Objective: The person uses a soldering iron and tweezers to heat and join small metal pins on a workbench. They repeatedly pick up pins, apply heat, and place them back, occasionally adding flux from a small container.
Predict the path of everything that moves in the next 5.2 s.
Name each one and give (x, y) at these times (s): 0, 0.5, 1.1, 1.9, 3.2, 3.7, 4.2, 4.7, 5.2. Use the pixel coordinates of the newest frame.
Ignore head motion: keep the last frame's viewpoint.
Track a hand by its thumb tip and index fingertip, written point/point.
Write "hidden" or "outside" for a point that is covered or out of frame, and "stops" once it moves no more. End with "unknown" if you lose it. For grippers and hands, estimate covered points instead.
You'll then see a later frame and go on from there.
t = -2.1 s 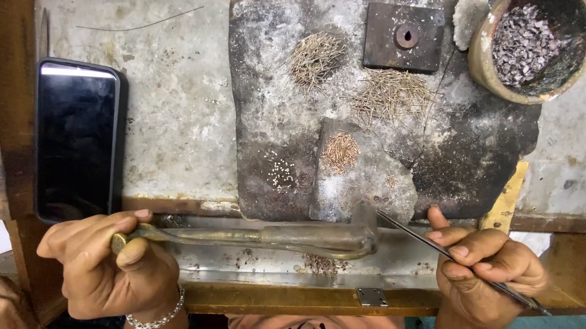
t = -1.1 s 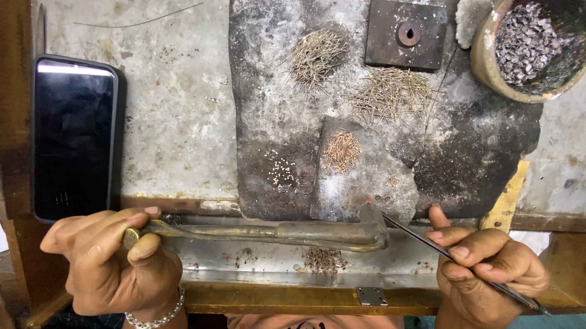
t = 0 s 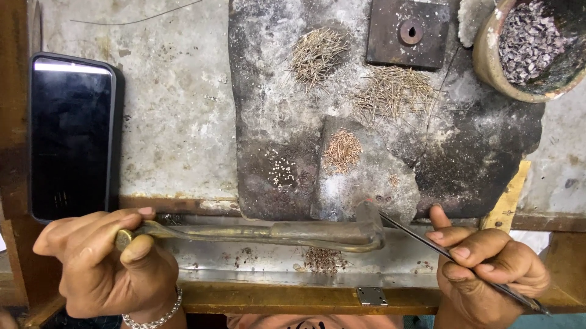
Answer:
brass gas soldering torch: (258, 233) (239, 229) (248, 230) (247, 228) (243, 216) (256, 221) (272, 229) (277, 231) (259, 228)
long steel tweezers: (461, 261) (457, 261) (461, 263) (465, 268) (477, 266) (465, 265) (463, 267) (465, 268) (459, 265)
left hand: (137, 243)/(132, 223) (116, 249)/(112, 228) (128, 248)/(122, 227) (129, 246)/(122, 227) (123, 243)/(116, 228) (140, 244)/(132, 227) (160, 242)/(149, 226) (162, 244)/(152, 225) (138, 245)/(133, 227)
right hand: (457, 273)/(483, 275) (457, 273)/(484, 275) (450, 273)/(482, 273) (454, 276)/(485, 276) (494, 275)/(470, 255) (459, 271)/(491, 282) (453, 272)/(484, 282) (453, 277)/(483, 283) (446, 272)/(479, 279)

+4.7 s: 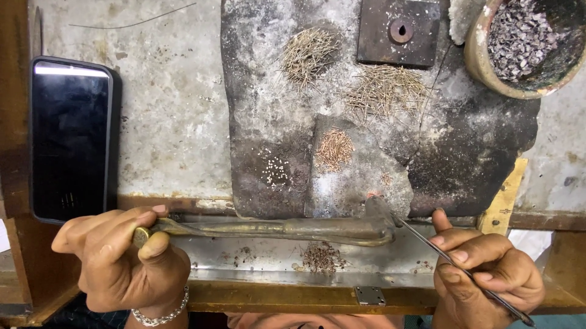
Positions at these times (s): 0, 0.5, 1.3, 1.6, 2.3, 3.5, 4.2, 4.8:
brass gas soldering torch: (271, 228) (253, 226) (262, 227) (271, 232) (272, 226) (275, 226) (275, 225) (267, 225)
left hand: (156, 241)/(148, 222) (133, 242)/(130, 225) (143, 242)/(139, 225) (153, 244)/(145, 221) (156, 239)/(148, 221) (159, 239)/(150, 219) (158, 238)/(151, 219) (149, 238)/(142, 222)

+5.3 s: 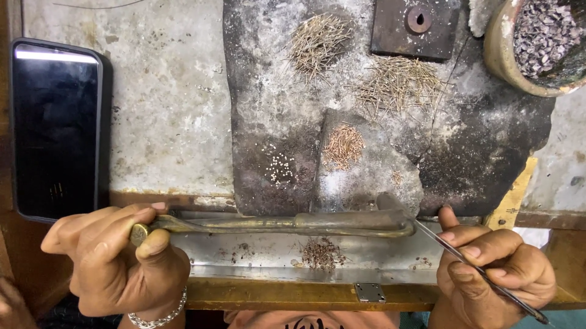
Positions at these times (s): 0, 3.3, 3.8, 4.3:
brass gas soldering torch: (281, 224) (255, 219) (244, 216) (266, 226)
long steel tweezers: (480, 271) (478, 269) (466, 265) (463, 274)
left hand: (156, 239)/(151, 215) (128, 239)/(122, 222) (234, 255)/(214, 244) (137, 247)/(132, 221)
right hand: (460, 269)/(491, 276) (468, 278)/(503, 284) (458, 273)/(493, 294) (458, 295)/(488, 309)

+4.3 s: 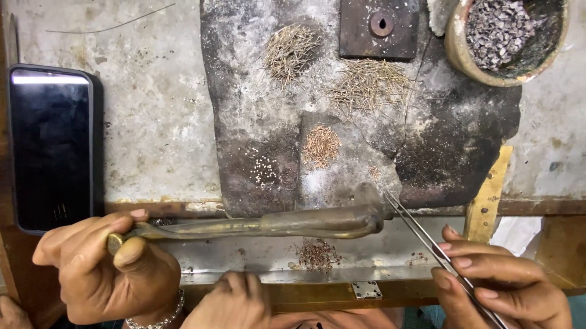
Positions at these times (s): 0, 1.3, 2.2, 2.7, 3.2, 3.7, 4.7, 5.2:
brass gas soldering torch: (253, 226) (270, 234) (267, 231) (268, 230) (270, 231) (269, 231) (220, 230) (215, 228)
left hand: (126, 250)/(123, 228) (149, 248)/(144, 228) (144, 248)/(142, 227) (148, 246)/(144, 227) (149, 248)/(143, 229) (150, 248)/(144, 227) (92, 259)/(92, 236) (91, 262)/(87, 239)
right hand: (443, 283)/(471, 294) (452, 260)/(479, 272) (438, 259)/(470, 271) (438, 261)/(469, 270) (439, 262)/(470, 271) (440, 262)/(470, 273) (442, 269)/(474, 274) (440, 276)/(476, 274)

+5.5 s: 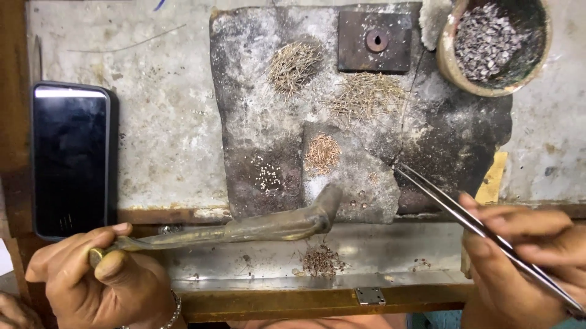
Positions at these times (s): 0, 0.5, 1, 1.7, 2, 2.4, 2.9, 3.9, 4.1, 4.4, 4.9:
brass gas soldering torch: (222, 233) (223, 227) (224, 226) (246, 217) (248, 217) (253, 228) (264, 230) (266, 244) (266, 247) (266, 245) (267, 242)
long steel tweezers: (490, 239) (484, 188) (484, 191) (459, 250) (460, 255) (450, 243) (450, 244) (451, 238) stops
left hand: (102, 260)/(104, 242) (108, 256)/(110, 238) (110, 254)/(109, 236) (133, 247)/(128, 233) (137, 243)/(131, 231) (137, 243)/(135, 231) (151, 242)/(146, 229) (145, 251)/(142, 233) (146, 254)/(139, 236) (144, 248)/(142, 232) (147, 248)/(143, 230)
right hand: (476, 237)/(516, 249) (441, 169)/(495, 187) (444, 173)/(498, 189) (458, 268)/(504, 273) (465, 269)/(498, 272) (448, 246)/(477, 254) (449, 253)/(478, 262) (456, 245)/(480, 250) stops

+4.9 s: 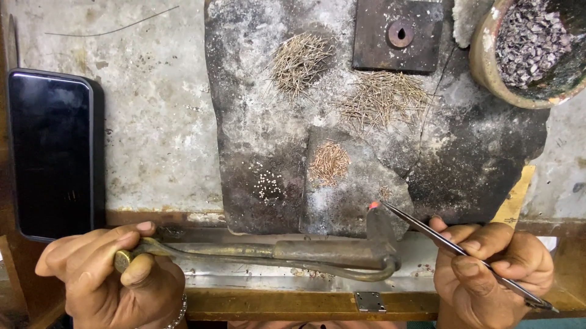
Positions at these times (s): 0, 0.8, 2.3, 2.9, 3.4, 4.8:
brass gas soldering torch: (266, 253) (259, 252) (228, 245) (223, 230) (226, 230) (251, 249)
long steel tweezers: (466, 254) (469, 258) (469, 254) (439, 320) (512, 202) (469, 250)
left hand: (133, 262)/(132, 237) (130, 262)/(126, 240) (92, 268)/(98, 244) (96, 269)/(95, 246) (96, 268)/(98, 245) (124, 265)/(125, 241)
right hand: (469, 267)/(498, 270) (469, 270)/(500, 272) (479, 262)/(502, 266) outside/(466, 323) (484, 192)/(521, 207) (473, 256)/(500, 262)

